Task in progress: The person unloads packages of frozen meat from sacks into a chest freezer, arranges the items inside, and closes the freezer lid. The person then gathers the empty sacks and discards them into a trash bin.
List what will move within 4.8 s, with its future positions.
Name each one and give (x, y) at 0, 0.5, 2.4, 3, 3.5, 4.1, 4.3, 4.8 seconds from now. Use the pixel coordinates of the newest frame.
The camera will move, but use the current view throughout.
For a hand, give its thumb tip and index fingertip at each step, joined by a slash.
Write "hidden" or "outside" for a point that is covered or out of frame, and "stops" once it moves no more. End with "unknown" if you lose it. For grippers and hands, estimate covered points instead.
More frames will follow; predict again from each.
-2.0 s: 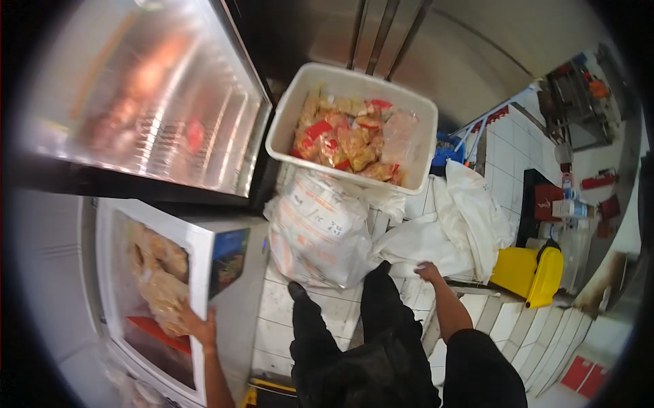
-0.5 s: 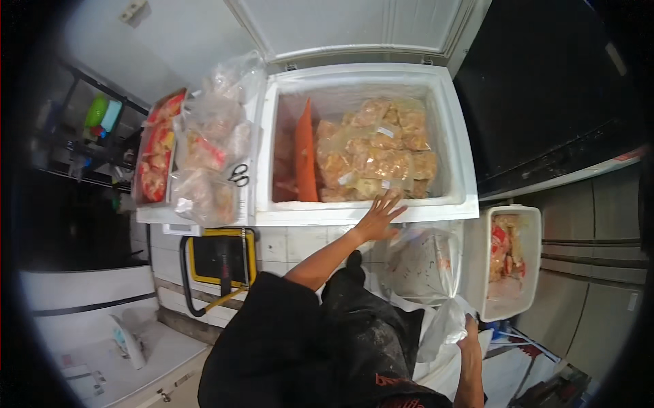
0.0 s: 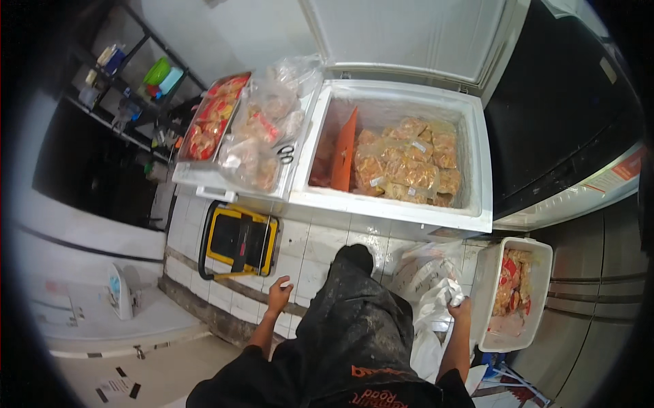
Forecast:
white woven sack with tied neck: (433, 291) (429, 278) (450, 293) stops
orange plastic divider board: (344, 153) (344, 153) (343, 135) (339, 139) stops
clear packet of frozen meat: hidden hidden (366, 142) (351, 147) (354, 138) stops
clear packet of frozen meat: hidden hidden (384, 137) (384, 137) (366, 175) (354, 173) (340, 146) (345, 171)
left hand: (290, 279)/(288, 270) (368, 182)/(369, 181) (339, 192)/(338, 178) (323, 175)/(327, 168) (305, 186)/(310, 179) (343, 186)/(347, 177) (352, 177)/(355, 166) (358, 187)/(360, 181)
right hand: (463, 291)/(457, 283) (473, 292)/(474, 302) (350, 148)/(360, 141) (373, 165)/(378, 162) (370, 192)/(376, 189) (355, 187)/(364, 181) (354, 183)/(361, 174) (463, 194)/(463, 194)

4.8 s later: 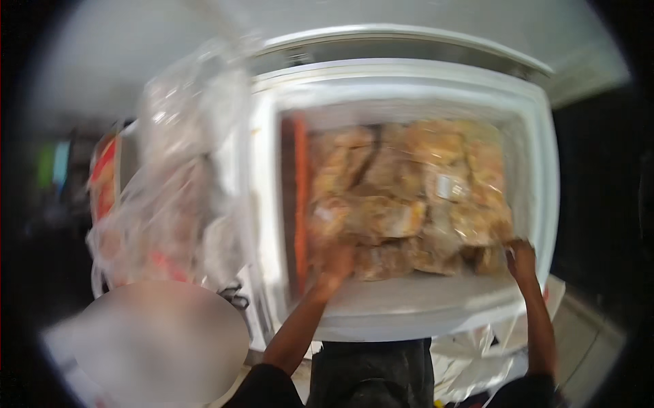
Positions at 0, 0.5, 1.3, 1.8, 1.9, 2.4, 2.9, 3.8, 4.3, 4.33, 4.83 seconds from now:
white woven sack with tied neck: (475, 362) (475, 362) (475, 362) (475, 362) (475, 362) (475, 354) (482, 343) (481, 329) (480, 320) (480, 317) (481, 306)
black-handled scissors: (231, 296) (231, 296) (265, 289) outside outside (433, 395) (461, 374) (464, 376) (476, 353) (475, 353) (491, 347)
left hand: (362, 253)/(362, 240) (266, 321)/(258, 316) (292, 344)/(292, 342) (412, 378)/(420, 371) (432, 383)/(450, 372) (498, 354)/(501, 344) (482, 363)/(487, 354) (507, 334)/(510, 322) (511, 327)/(514, 314) (512, 322)/(515, 310) (508, 332)/(512, 321)
right hand: (510, 248)/(509, 245) (327, 279)/(317, 271) (273, 291)/(271, 283) outside outside (415, 387)/(425, 388) (453, 360)/(465, 359) (452, 364)/(466, 361) (462, 343)/(479, 341) (460, 344)/(477, 342) (476, 337)/(498, 336)

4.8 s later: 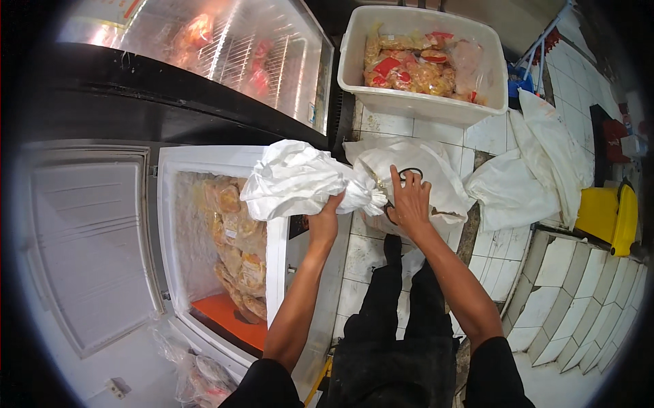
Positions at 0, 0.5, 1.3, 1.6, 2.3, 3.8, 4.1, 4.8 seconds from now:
white woven sack with tied neck: (373, 182) (375, 187) (404, 203) (404, 203) (404, 203) (423, 207) (429, 243) hidden
black-handled scissors: (391, 194) (333, 285) (262, 378) (245, 390) hidden (253, 384) stops
left hand: (336, 188)/(330, 177) (334, 207)/(325, 196) (257, 373)/(252, 372) (247, 380)/(236, 381) (245, 376)/(243, 378) (399, 257)/(398, 254) (402, 264)/(402, 258) unknown
right hand: (391, 205)/(397, 169) (444, 222)/(443, 188) (290, 379)/(280, 371) (353, 307)/(348, 294) (474, 264)/(475, 256) (452, 249)/(454, 247) (484, 239)/(487, 235) unknown

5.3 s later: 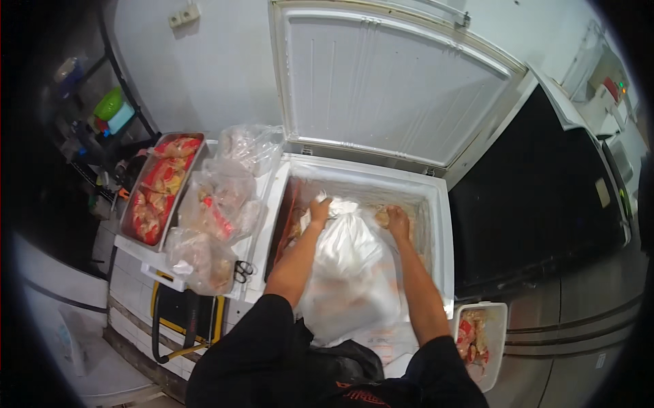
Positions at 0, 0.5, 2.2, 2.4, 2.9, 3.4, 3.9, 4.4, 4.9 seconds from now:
white woven sack with tied neck: (349, 275) (349, 237) (488, 169) (445, 228) (453, 371) outside outside outside outside
white woven sack with orange print: (406, 338) (406, 338) (406, 338) (406, 338) (406, 338) (406, 338) (406, 338) (402, 352) (396, 348)
left hand: (339, 197)/(338, 199) (346, 265)/(337, 245) unknown
right hand: (393, 208)/(397, 206) (399, 315)/(404, 312) (617, 211)/(624, 195) (502, 198)/(519, 183) outside outside outside (379, 376)/(383, 387) (362, 390)/(374, 393)

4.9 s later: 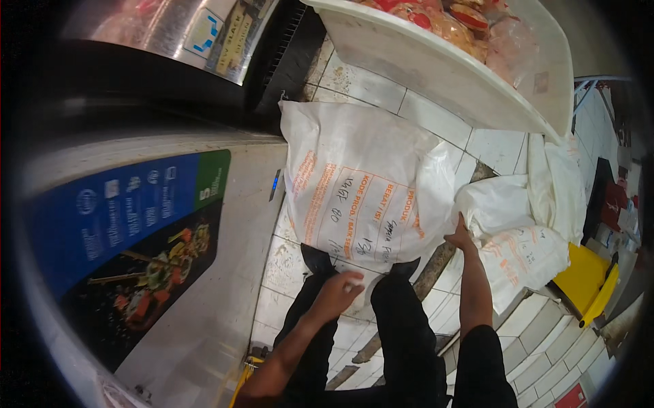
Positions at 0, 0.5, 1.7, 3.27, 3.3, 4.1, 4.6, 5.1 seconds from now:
white woven sack with orange print: (366, 186) (379, 177) outside outside outside (227, 400) outside outside
black-handled scissors: outside outside outside outside outside (425, 288) (310, 355) (290, 370)
left hand: (362, 286)/(360, 276) (443, 163)/(442, 167) (251, 379)/(245, 383) outside outside/(255, 407) (243, 347)/(243, 339) (289, 407)/(286, 405) (280, 406)/(271, 401)
right hand: (443, 230)/(459, 209) (443, 231)/(450, 227) (426, 373)/(428, 354) outside outside (478, 302)/(443, 240) (358, 343)/(311, 325) (339, 349)/(265, 337)

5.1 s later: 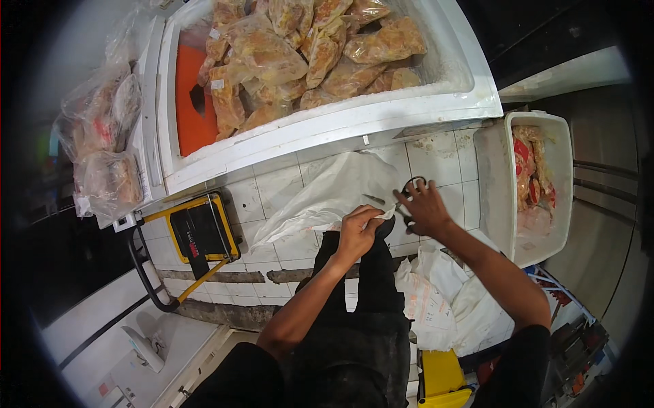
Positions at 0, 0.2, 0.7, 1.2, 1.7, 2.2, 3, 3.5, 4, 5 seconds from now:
white woven sack with orange print: (329, 196) (333, 195) (334, 198) (328, 199) (311, 204) (324, 199) (342, 190) (332, 197) (338, 191) (312, 198)
black-handled scissors: (394, 207) (381, 207) (378, 212) (401, 220) (367, 224) (368, 223) (365, 219) (363, 217) (320, 200) (306, 198)
left hand: (379, 217)/(382, 210) (373, 222)/(376, 215) (359, 227)/(361, 223) (325, 220)/(330, 212) (344, 197)/(346, 195) (350, 170)/(353, 169) (354, 187)/(338, 154) (296, 199)/(294, 199) (299, 196)/(294, 203) (289, 173)/(285, 180)
right hand: (411, 219)/(400, 187) (402, 217)/(398, 206) (394, 215)/(391, 206) (423, 232)/(415, 207) (362, 221)/(363, 209) (352, 212)/(349, 176) (325, 226)/(324, 217) (371, 220)/(363, 201) (326, 217)/(324, 207) (323, 211)/(313, 197)

